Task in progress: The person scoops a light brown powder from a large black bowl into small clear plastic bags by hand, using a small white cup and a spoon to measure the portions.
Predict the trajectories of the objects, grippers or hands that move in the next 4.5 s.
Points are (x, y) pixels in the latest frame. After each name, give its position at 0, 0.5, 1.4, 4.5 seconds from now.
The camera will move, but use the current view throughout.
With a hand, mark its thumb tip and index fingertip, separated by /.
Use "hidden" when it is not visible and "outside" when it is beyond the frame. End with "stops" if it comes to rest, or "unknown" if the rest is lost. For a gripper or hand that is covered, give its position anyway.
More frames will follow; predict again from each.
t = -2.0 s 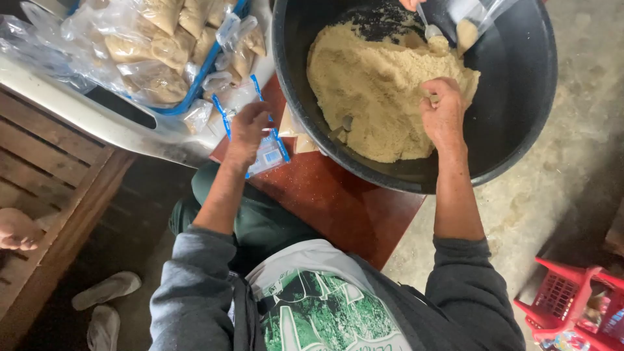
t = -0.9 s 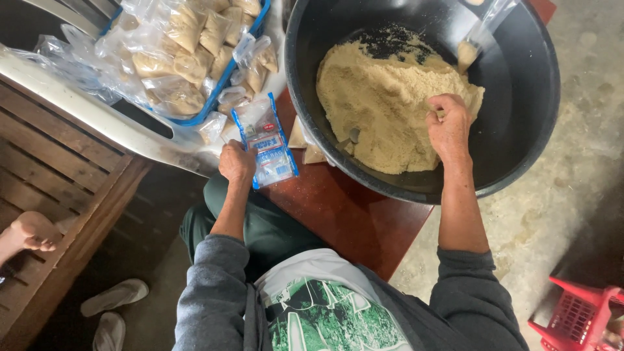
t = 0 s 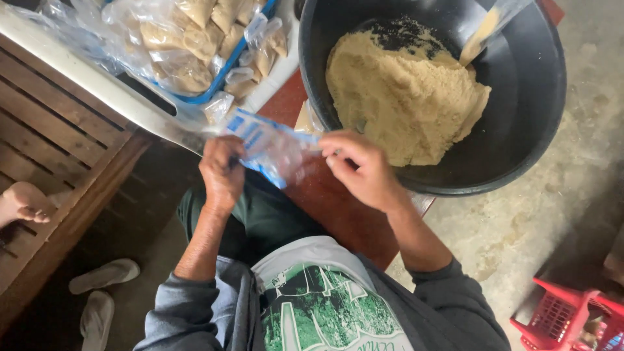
blue and clear ice bag packet: (271, 148) (272, 187) (256, 169) (320, 138)
left hand: (237, 152)/(244, 155) (223, 193)/(234, 182) (223, 173)/(214, 160) (117, 190)/(97, 197)
right hand: (330, 158)/(318, 145) (324, 211)/(324, 217) (287, 179)/(282, 177) (324, 180)/(328, 182)

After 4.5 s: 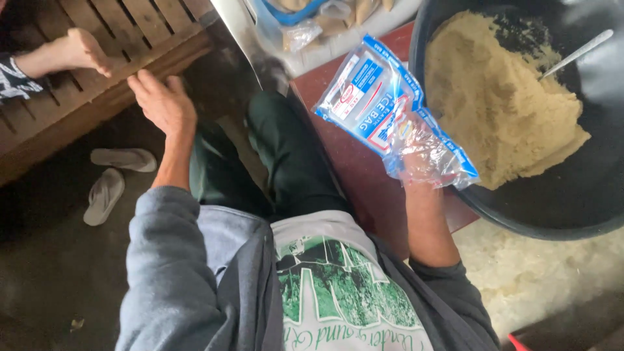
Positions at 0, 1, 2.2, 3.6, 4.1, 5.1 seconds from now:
blue and clear ice bag packet: (390, 112) (370, 134) (348, 159) (350, 152) (348, 150) (331, 142)
left hand: (177, 79)/(158, 77) (241, 131)/(233, 124) (322, 145)/(319, 147) (335, 157)/(337, 137) (334, 158)/(336, 138) (322, 146)/(323, 124)
right hand: (374, 156)/(377, 159) (329, 142)/(336, 143) (368, 149)/(365, 148) (364, 162)/(370, 153) (372, 145)/(371, 142) (373, 138)/(375, 126)

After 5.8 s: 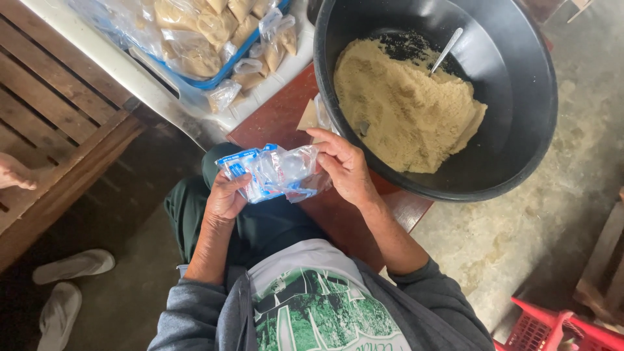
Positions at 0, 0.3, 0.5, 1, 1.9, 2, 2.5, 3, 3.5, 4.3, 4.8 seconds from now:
blue and clear ice bag packet: (268, 174) (267, 174) (266, 175) (262, 174) (300, 144) stops
small clear plastic bag: hidden hidden (291, 170) (307, 147) (351, 126) (346, 125) (341, 114) (272, 173) (291, 171) (349, 156) (363, 137)
left hand: (253, 176)/(250, 159) (253, 175)/(248, 160) (256, 175)/(251, 159) (245, 175)/(241, 160) (294, 118)/(310, 126) (277, 119)/(319, 137) (308, 155)/(307, 150) (278, 159)/(279, 162) (285, 139)/(282, 139) (374, 136)/(364, 125) (382, 137)/(379, 120)
right hand: (316, 156)/(309, 131) (309, 169)/(305, 139) (300, 162)/(299, 161) (338, 122)/(338, 124) (386, 102)/(377, 107) (383, 101)/(374, 106) (390, 102)/(378, 103) (320, 164)/(325, 124) (307, 152)/(300, 156) (378, 128)/(375, 120) (371, 122)/(374, 115)

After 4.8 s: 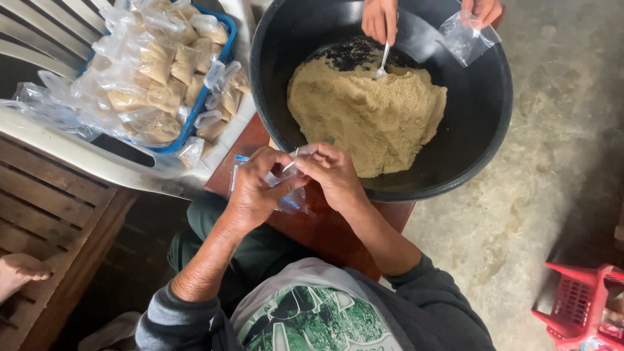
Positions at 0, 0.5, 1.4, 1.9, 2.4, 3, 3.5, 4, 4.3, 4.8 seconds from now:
small clear plastic bag: (290, 180) (274, 172) (265, 156) (256, 176) (251, 178) (245, 179) (250, 196) (241, 179) stops
left hand: (304, 178)/(293, 165) (263, 157)/(262, 157) (261, 170)/(258, 170) (250, 166)/(237, 163) (260, 195)/(259, 197) (251, 188)/(251, 188) (246, 202)/(236, 192) (248, 201)/(241, 197) (227, 189)/(220, 190) (243, 207)/(235, 204)
right hand: (297, 162)/(299, 154) (288, 164)/(289, 161) (284, 171)/(283, 153) (262, 187)/(270, 193) (268, 171)/(266, 170) (267, 175)/(268, 168) (253, 199)/(265, 207) (260, 177)/(265, 173) (253, 189)/(258, 186) (254, 184)/(255, 188)

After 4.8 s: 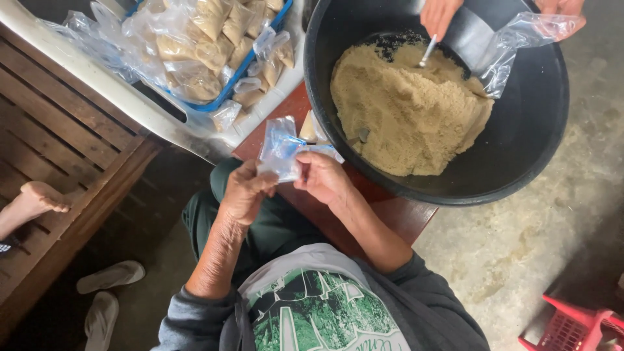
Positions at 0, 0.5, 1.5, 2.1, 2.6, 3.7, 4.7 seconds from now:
small clear plastic bag: (281, 153) (287, 150) (280, 158) (285, 174) (277, 154) (280, 164) (282, 170)
left hand: (280, 177)/(272, 173) (271, 168)/(261, 169) (270, 169)/(266, 178) (250, 145)/(260, 156) (303, 185)/(281, 165) (262, 164)/(245, 138) (254, 139)/(255, 149)
right hand: (293, 157)/(294, 160) (303, 162)/(306, 157) (303, 159)/(303, 158) (301, 161)/(297, 161) (299, 155)/(295, 152) (301, 170)/(292, 167) (294, 182)/(290, 162)

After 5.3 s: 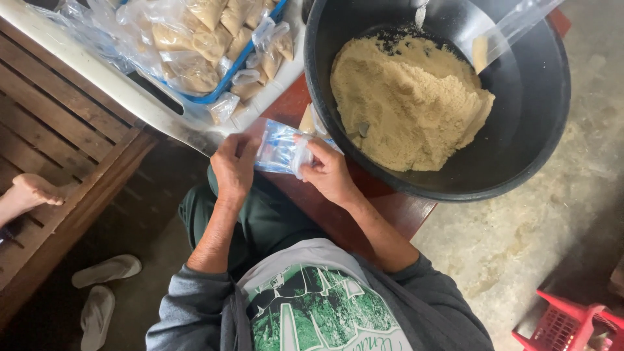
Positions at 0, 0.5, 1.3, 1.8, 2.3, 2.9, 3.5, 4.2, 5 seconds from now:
small clear plastic bag: (285, 150) (283, 147) (284, 138) (338, 94) (448, 69) (459, 94) (462, 96) (471, 93) (477, 91)
metal spoon: (363, 130) (363, 130) (363, 130) hidden hidden (370, 125) (396, 85) (397, 84) (382, 117)
left hand: (258, 139)/(249, 146) (278, 163)/(276, 135) (281, 150)/(283, 146) (321, 104)/(333, 103) (436, 92)/(435, 87) (356, 125)/(355, 126) (381, 74)/(380, 77) (382, 67)/(384, 72) (372, 108)/(368, 105)
right hand: (299, 167)/(295, 143) (297, 157)/(291, 149) (295, 148)/(286, 139) (347, 119)/(345, 100) (452, 93)/(463, 70) (474, 104)/(473, 82) (482, 106)/(491, 92) (489, 102)/(496, 89) (486, 101)/(494, 88)

